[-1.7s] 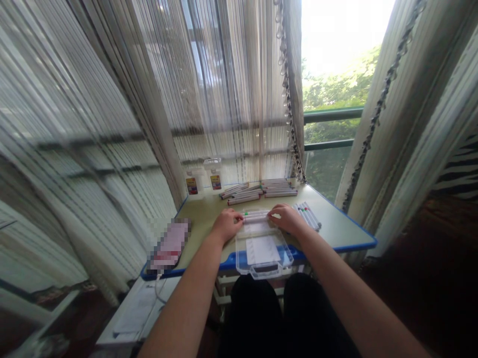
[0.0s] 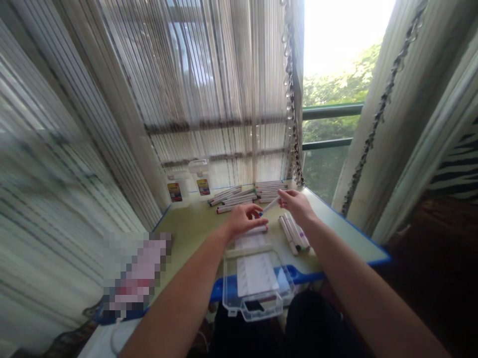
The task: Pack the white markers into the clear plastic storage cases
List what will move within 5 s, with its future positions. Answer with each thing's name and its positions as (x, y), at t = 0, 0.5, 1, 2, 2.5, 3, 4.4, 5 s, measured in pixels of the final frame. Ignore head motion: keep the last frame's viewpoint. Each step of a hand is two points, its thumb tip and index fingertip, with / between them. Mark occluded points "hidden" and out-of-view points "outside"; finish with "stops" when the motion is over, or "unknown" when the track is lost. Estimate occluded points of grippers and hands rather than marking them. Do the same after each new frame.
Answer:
white marker with blue cap: (270, 206) (264, 202) (261, 201) (261, 203) (254, 217) (250, 230) (250, 235) (250, 235)
white marker: (288, 236) (288, 236) (288, 236) (288, 236) (288, 236) (288, 236) (288, 236) (279, 222)
left hand: (266, 221)/(262, 213) (254, 209)/(255, 205) (251, 207)/(251, 203) (252, 210)/(251, 208) (243, 222)/(244, 220) (239, 237)/(239, 234) (238, 230)/(237, 229) (262, 217)/(259, 220)
right hand: (275, 189)/(279, 195) (277, 189)/(280, 197) (277, 196)/(277, 195) (275, 196)/(277, 200) (265, 215)/(267, 219) (264, 229)/(266, 231) (275, 214)/(273, 213) (280, 202)/(277, 208)

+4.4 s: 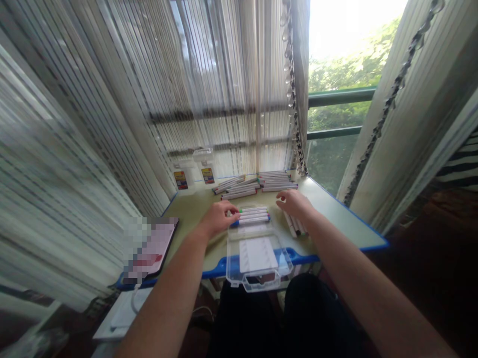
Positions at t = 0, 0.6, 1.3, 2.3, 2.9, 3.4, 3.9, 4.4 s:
white marker: (290, 225) (279, 207) (265, 190) (261, 191) (250, 226) stops
left hand: (240, 215)/(239, 215) (263, 204)/(260, 207) (253, 200)/(252, 200) (248, 195)/(249, 197) (238, 223)/(239, 221) (237, 226)/(238, 222) (236, 226)/(237, 228) (230, 223)/(235, 222)
right hand: (276, 202)/(274, 201) (281, 190)/(278, 196) (277, 184)/(280, 192) (273, 191)/(272, 187) (271, 222)/(264, 221) stops

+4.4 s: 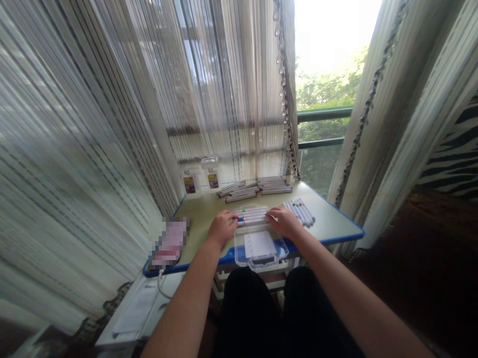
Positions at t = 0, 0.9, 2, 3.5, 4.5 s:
white marker with dark end: (292, 213) hidden (267, 200) (253, 180) (253, 218)
left hand: (236, 220)/(239, 220) (236, 217)/(241, 217) (263, 198)/(262, 202) (242, 183)/(239, 180) (240, 226)/(244, 223)
right hand: (269, 218)/(264, 218) (275, 210)/(271, 213) (273, 186)/(271, 189) (269, 187)/(267, 187) (269, 220)/(264, 221)

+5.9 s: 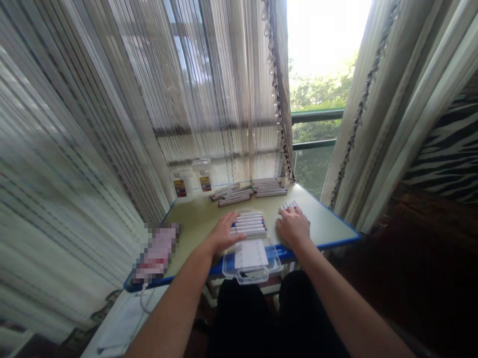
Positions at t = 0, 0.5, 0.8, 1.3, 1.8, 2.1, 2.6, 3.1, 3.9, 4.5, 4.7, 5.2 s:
clear plastic storage case: (249, 247) (250, 235) stops
white marker with pale cap: (284, 212) (280, 216) (280, 216) (273, 209) (257, 216) (256, 214) (254, 210) (227, 211) (248, 229) stops
left hand: (243, 236)/(239, 216) (242, 229)/(236, 212) (242, 228)/(235, 212) (239, 222)/(235, 209) (249, 222)/(249, 210) (243, 217)/(243, 213) (246, 224)/(245, 220) (239, 214)/(236, 215) (235, 234)/(238, 233) stops
right hand: (280, 218)/(280, 214) (279, 220)/(278, 213) (280, 220)/(280, 217) (278, 213)/(274, 210) (268, 223)/(262, 219) (267, 218)/(266, 214) (263, 202)/(262, 195) (244, 218)/(241, 209) (262, 226)/(257, 225) (262, 226)/(258, 226) (263, 226)/(259, 226) (265, 223)/(260, 223)

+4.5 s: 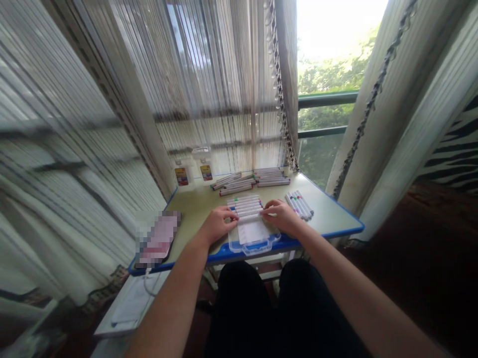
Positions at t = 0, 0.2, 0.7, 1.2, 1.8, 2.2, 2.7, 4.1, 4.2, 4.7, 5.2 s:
white marker with pink cap: (292, 206) (292, 206) (292, 206) (283, 203) (272, 200) (256, 212) (257, 212) (252, 210) (252, 211) (251, 217) (251, 220)
left hand: (236, 222)/(240, 221) (236, 222)/(239, 221) (236, 222)/(239, 221) (243, 203)/(245, 203) (238, 207)/(238, 204) (250, 214)/(249, 207) (250, 219)/(250, 218) (243, 213)/(240, 207) (243, 215)/(240, 210) (243, 219)/(240, 218) (240, 224)/(239, 223)
right hand: (263, 215)/(259, 214) (264, 215)/(260, 215) (266, 212)/(261, 212) (285, 206)/(282, 206) (277, 205)/(274, 199) (265, 214)/(258, 210) (267, 208)/(261, 206) (269, 214)/(264, 213) (269, 214)/(264, 213) (267, 215)/(263, 215) (267, 217)/(262, 217)

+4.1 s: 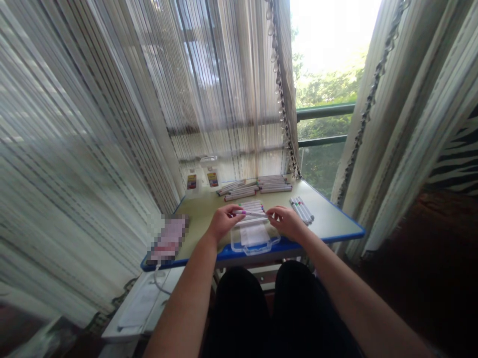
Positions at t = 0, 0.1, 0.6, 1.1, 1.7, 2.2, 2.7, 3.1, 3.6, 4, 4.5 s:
white marker with pink cap: (254, 213) (254, 214) (254, 220) (253, 223) stops
white marker with black band: (298, 211) (298, 211) (298, 211) (298, 211) (298, 211) (298, 211) (298, 211) (292, 209) (286, 206) (274, 205) (262, 206)
left hand: (246, 216)/(243, 210) (246, 218)/(243, 213) (246, 222)/(243, 221) (243, 227)/(242, 226) (242, 228)/(243, 228) (242, 228)/(242, 229) (242, 222)/(242, 222) (256, 201)/(256, 194) (252, 206)/(253, 207) stops
right hand: (271, 217)/(266, 217) (271, 217)/(266, 216) (269, 218)/(265, 218) (268, 221)/(264, 221) (269, 221)/(264, 221) (268, 223)/(265, 223) (275, 211)/(271, 206) (288, 210)/(287, 208) (289, 208)/(286, 210) (277, 206)/(273, 200) (272, 211)/(269, 205)

